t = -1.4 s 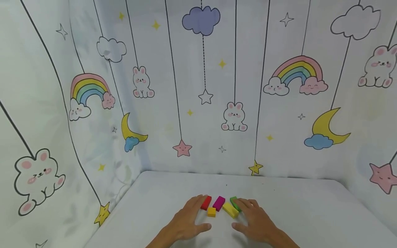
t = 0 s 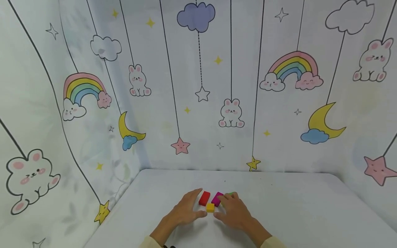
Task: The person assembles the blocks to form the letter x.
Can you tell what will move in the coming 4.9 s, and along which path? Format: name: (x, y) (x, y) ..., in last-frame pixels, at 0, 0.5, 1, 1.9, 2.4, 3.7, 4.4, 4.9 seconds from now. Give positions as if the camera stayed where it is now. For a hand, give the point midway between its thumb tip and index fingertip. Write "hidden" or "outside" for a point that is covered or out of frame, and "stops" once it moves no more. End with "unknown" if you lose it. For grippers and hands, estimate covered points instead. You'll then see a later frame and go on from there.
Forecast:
right hand: (216, 209) (210, 209) (209, 210) (209, 212) (210, 210) (208, 210) (210, 209) (212, 209)

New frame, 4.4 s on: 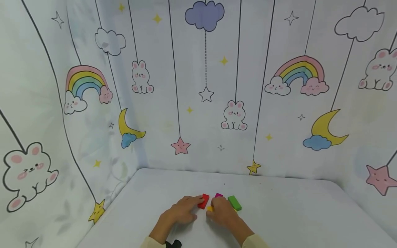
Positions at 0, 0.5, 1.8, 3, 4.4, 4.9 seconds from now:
small yellow cube block: (210, 209) (211, 209) (216, 210) (218, 216) (224, 231) (227, 236)
right hand: (210, 212) (211, 212) (216, 215) (217, 220) (223, 234) (226, 240)

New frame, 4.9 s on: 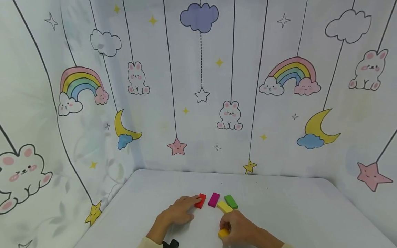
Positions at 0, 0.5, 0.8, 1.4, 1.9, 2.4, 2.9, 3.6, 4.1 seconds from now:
right hand: (222, 238) (225, 240) (225, 240) (223, 239) (224, 239) (226, 226) (230, 219) (232, 207) (232, 203)

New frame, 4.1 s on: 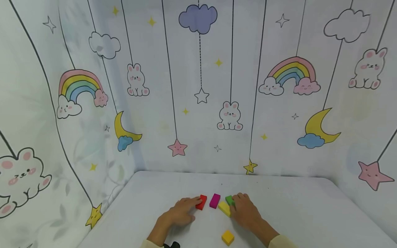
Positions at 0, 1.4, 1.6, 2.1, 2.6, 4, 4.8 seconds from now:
green rectangular block: (230, 200) (230, 200) (230, 199) (230, 200) (232, 201) (239, 201) (239, 212)
right hand: (233, 204) (236, 206) (236, 206) (239, 208) (238, 207) (243, 207) (243, 222)

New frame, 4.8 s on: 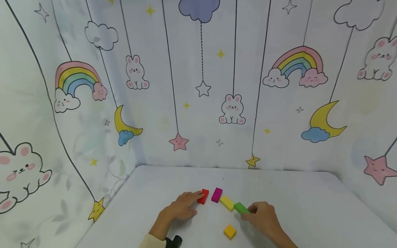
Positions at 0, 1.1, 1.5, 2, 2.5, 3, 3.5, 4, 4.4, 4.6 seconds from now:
green rectangular block: (241, 209) (241, 226) (243, 230) (242, 236) (241, 240) stops
right hand: (246, 217) (244, 235) (246, 239) (246, 245) outside outside outside (241, 242) (242, 227) (241, 221)

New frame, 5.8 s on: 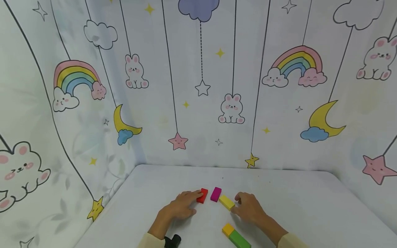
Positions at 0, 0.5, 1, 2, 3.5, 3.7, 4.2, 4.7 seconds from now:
long yellow rectangular block: (227, 202) (227, 202) (227, 201) (227, 204) (219, 223) (218, 227) (218, 234) (217, 239)
right hand: (235, 207) (231, 207) (231, 209) (233, 207) (225, 222) (224, 225) (222, 231) (223, 236)

